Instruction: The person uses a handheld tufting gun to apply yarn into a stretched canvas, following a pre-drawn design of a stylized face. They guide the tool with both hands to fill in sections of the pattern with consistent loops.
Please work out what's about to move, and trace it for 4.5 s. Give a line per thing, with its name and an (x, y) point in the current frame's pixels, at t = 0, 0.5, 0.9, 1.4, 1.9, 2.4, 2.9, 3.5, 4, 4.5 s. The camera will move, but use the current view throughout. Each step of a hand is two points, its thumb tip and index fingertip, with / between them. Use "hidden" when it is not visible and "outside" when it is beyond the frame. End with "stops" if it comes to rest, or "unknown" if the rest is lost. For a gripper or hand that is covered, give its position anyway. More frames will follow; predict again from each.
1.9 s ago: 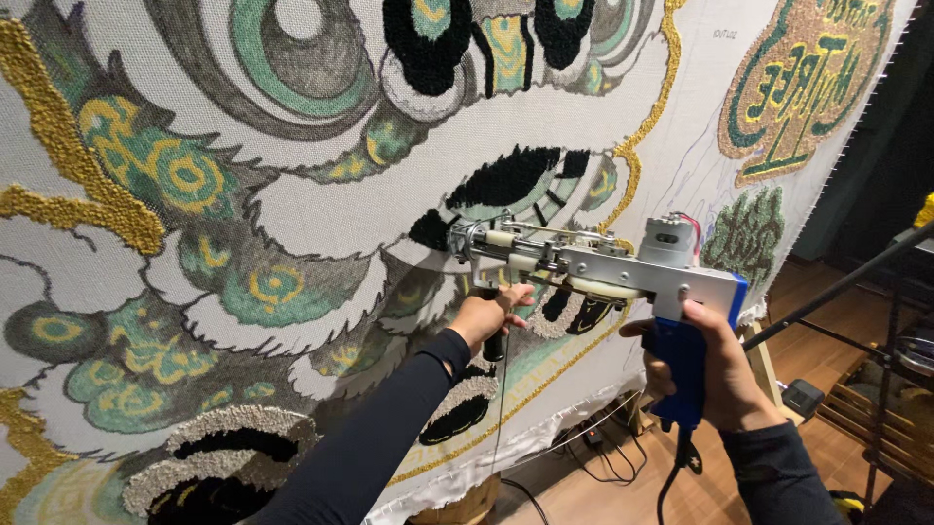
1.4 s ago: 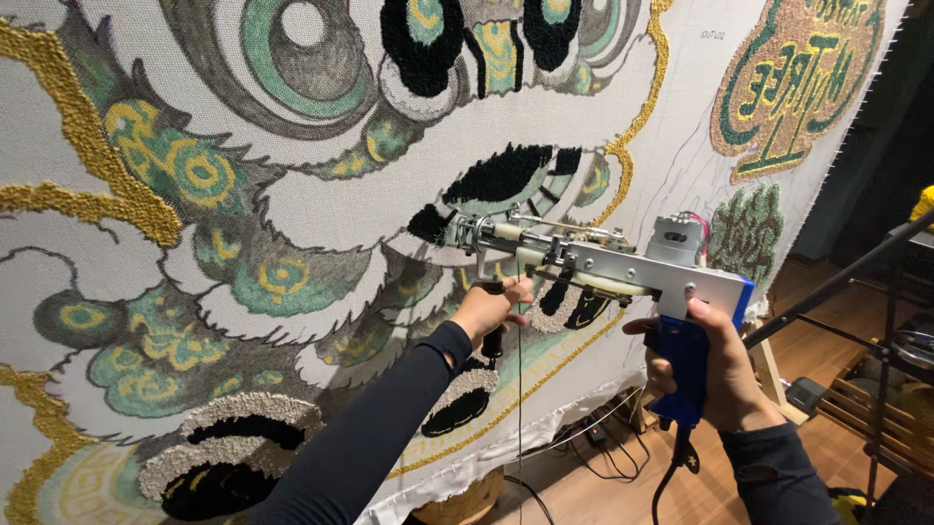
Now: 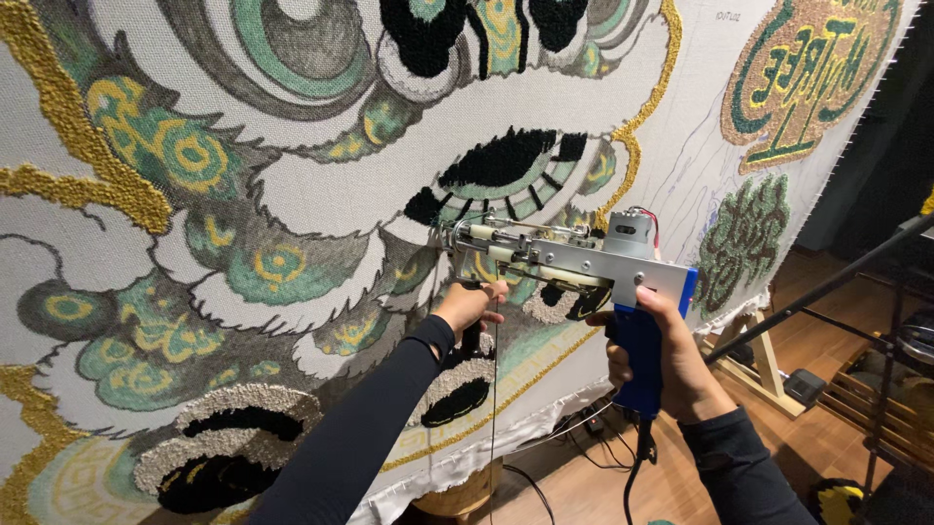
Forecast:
blue and silver tufting gun: (591, 265) (555, 257) (552, 251) (558, 250) (561, 247) (562, 243) (564, 240) (599, 249) (645, 258) (616, 270)
green yarn strand: (493, 394) (473, 375) (473, 373) (498, 358) (497, 353) (481, 346) (480, 348) (499, 378) (526, 393) (508, 397)
left hand: (503, 285)/(500, 298) (474, 268)/(475, 274) (470, 265)/(468, 268) (469, 259)/(470, 262) (471, 255)/(470, 261) (471, 252)/(469, 259) (474, 251)/(471, 258) (507, 266)/(508, 263) (529, 284)/(539, 288) (521, 300)/(521, 305)
right hand: (644, 292)/(591, 323) (584, 281)/(552, 314) (580, 281)/(555, 317) (587, 274)/(556, 313) (589, 270)/(560, 312) (594, 266)/(568, 299) (597, 263)/(564, 301) (657, 279)/(603, 313) (718, 292)/(645, 325) (678, 298)/(621, 334)

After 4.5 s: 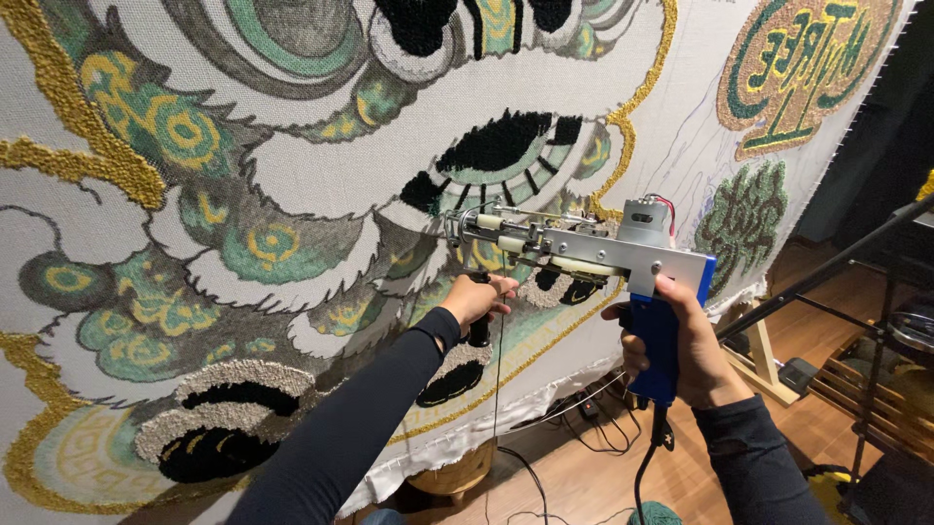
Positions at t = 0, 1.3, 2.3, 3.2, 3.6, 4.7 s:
blue and silver tufting gun: (606, 254) (538, 241) (545, 234) (552, 223) (554, 223) (634, 232)
green yarn strand: (498, 379) (461, 360) (470, 342) (510, 333) (497, 331) (555, 362)
left hand: (513, 284)/(513, 289) (462, 255)/(463, 262) (461, 241)/(463, 239) (464, 235)/(466, 233) (463, 234)/(466, 233) (537, 252)/(537, 254)
right hand: (664, 280)/(608, 316) (563, 263)/(537, 300) (571, 254)/(546, 289) (579, 244)/(556, 280) (580, 244)/(549, 289) (696, 264)/(629, 298)

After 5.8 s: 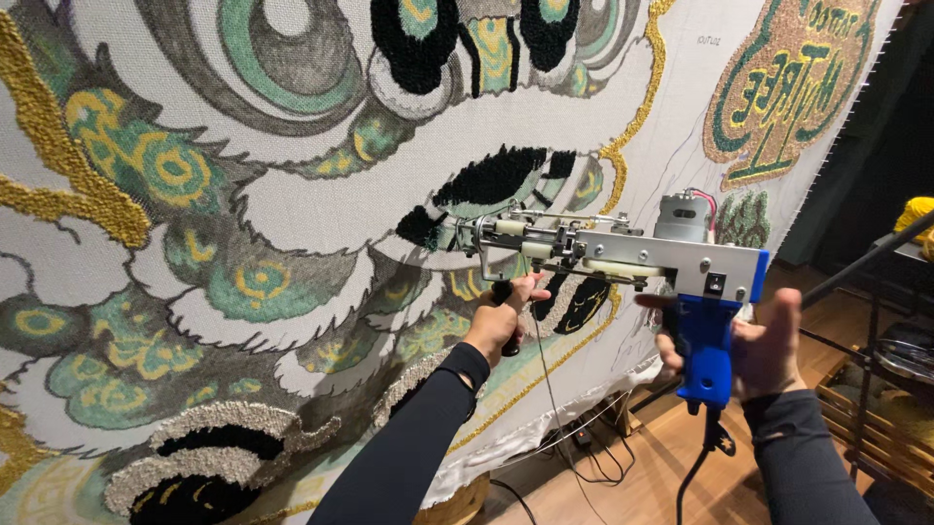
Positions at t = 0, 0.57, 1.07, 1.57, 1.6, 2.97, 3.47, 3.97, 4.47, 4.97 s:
blue and silver tufting gun: (642, 252) (664, 234) (596, 222) (578, 265) (578, 265) (613, 259) (606, 276) (593, 275) (590, 276) (585, 275)
green yarn strand: (547, 376) (596, 338) (598, 349) (670, 189) (677, 173) (502, 411) (499, 417) (492, 421) stops
left hand: (529, 281)/(540, 279) (543, 249)/(553, 251) (496, 253)/(506, 252) (477, 279)/(488, 281) (476, 280)/(487, 282) (513, 284)/(511, 273) (511, 307)/(518, 311) (500, 313)/(508, 320) (496, 317)/(505, 325) (496, 311)/(501, 323)
right hand: (776, 290)/(666, 283) (639, 402)/(650, 408) (759, 335)/(762, 355) unknown

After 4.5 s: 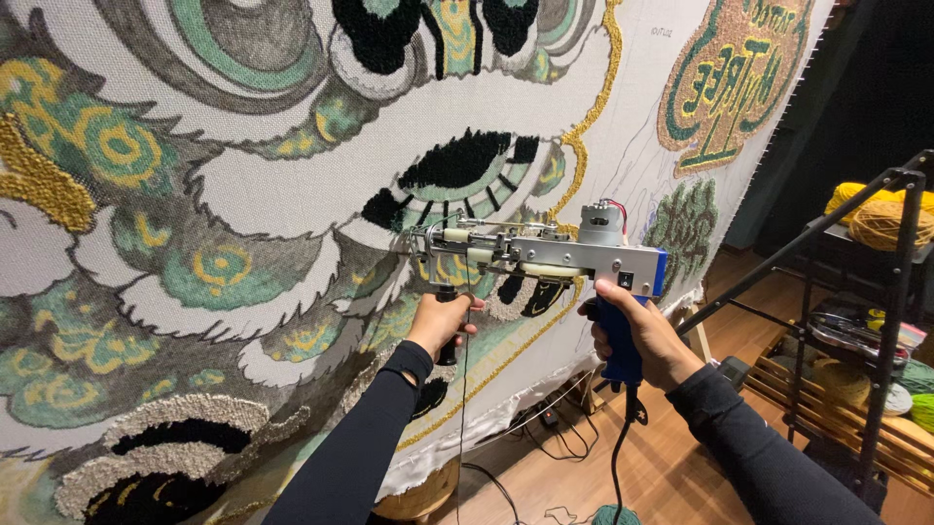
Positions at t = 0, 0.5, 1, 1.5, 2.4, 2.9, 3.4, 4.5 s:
blue and silver tufting gun: (562, 255) (557, 254) (548, 256) (511, 253) (509, 251) (509, 246) (510, 242) (516, 234)
green yarn strand: (463, 401) (465, 401) (456, 393) (432, 382) (444, 369) (435, 358) (427, 360) (442, 348)
left hand: (469, 298)/(478, 306) (469, 292)/(474, 304) (465, 285)/(467, 302) (432, 268)/(431, 287) (427, 263)/(422, 280) (422, 258)/(415, 278) (425, 251)/(419, 272) (428, 246)/(419, 271)
right hand: (602, 285)/(588, 315) (597, 284)/(585, 314) (586, 287)/(580, 314) (526, 288)/(526, 312) (517, 292)/(514, 315) (515, 282)/(511, 309) (516, 280)/(511, 309) (521, 271)/(517, 300)

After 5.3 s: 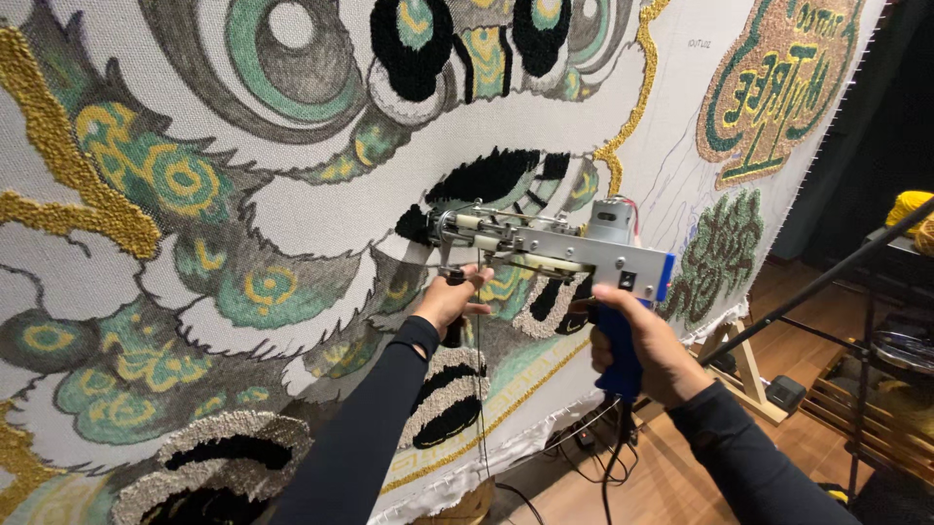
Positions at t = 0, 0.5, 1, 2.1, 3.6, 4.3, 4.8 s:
blue and silver tufting gun: (574, 251) (627, 269) (621, 279) (589, 277) (544, 259) (550, 253) (552, 249)
green yarn strand: (480, 386) (522, 406) (520, 417) (498, 414) (484, 372) (503, 363) (520, 366)
left hand: (490, 270)/(481, 266) (527, 293)/(537, 295) (526, 301)/(533, 302) (505, 309)/(503, 323) (459, 279)/(457, 285) (462, 272)/(459, 281) (463, 268)/(462, 277)
right hand: (601, 290)/(580, 315) (677, 309)/(658, 345) (671, 319)/(638, 346) (630, 316)/(592, 338) (557, 295)/(554, 319) (561, 288)/(556, 315) (563, 284)/(554, 314)

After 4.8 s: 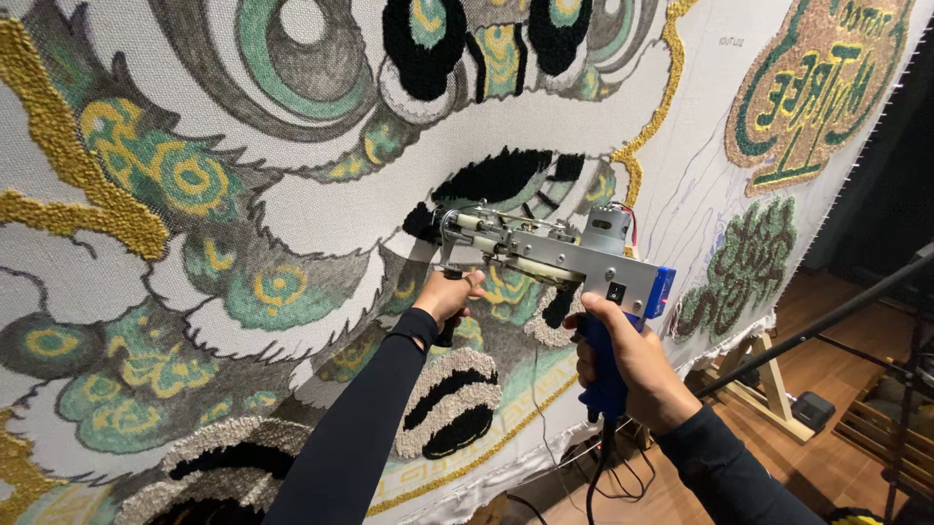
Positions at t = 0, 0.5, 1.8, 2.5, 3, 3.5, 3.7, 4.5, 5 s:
blue and silver tufting gun: (574, 260) (576, 263) (647, 297) (617, 292) (597, 285) (566, 284) (565, 284) (568, 281) (574, 273)
green yarn strand: (536, 379) (513, 374) (547, 431) (527, 434) (511, 415) (494, 409) (494, 407) (501, 392) (523, 389)
left hand: (478, 275)/(477, 284) (482, 277)/(482, 279) (548, 318)/(550, 325) (523, 325)/(525, 328) (503, 313)/(510, 312) (483, 300)/(485, 303) (481, 297)/(483, 302) (479, 292)/(477, 298) (481, 285)/(480, 288)
right hand: (587, 299)/(576, 330) (592, 304)/(569, 329) (703, 347)/(662, 373) (664, 337)/(626, 361) (629, 328)/(604, 354) (582, 326)/(566, 349) (579, 326)/(571, 354) (581, 321)/(572, 350) (587, 311)/(571, 343)

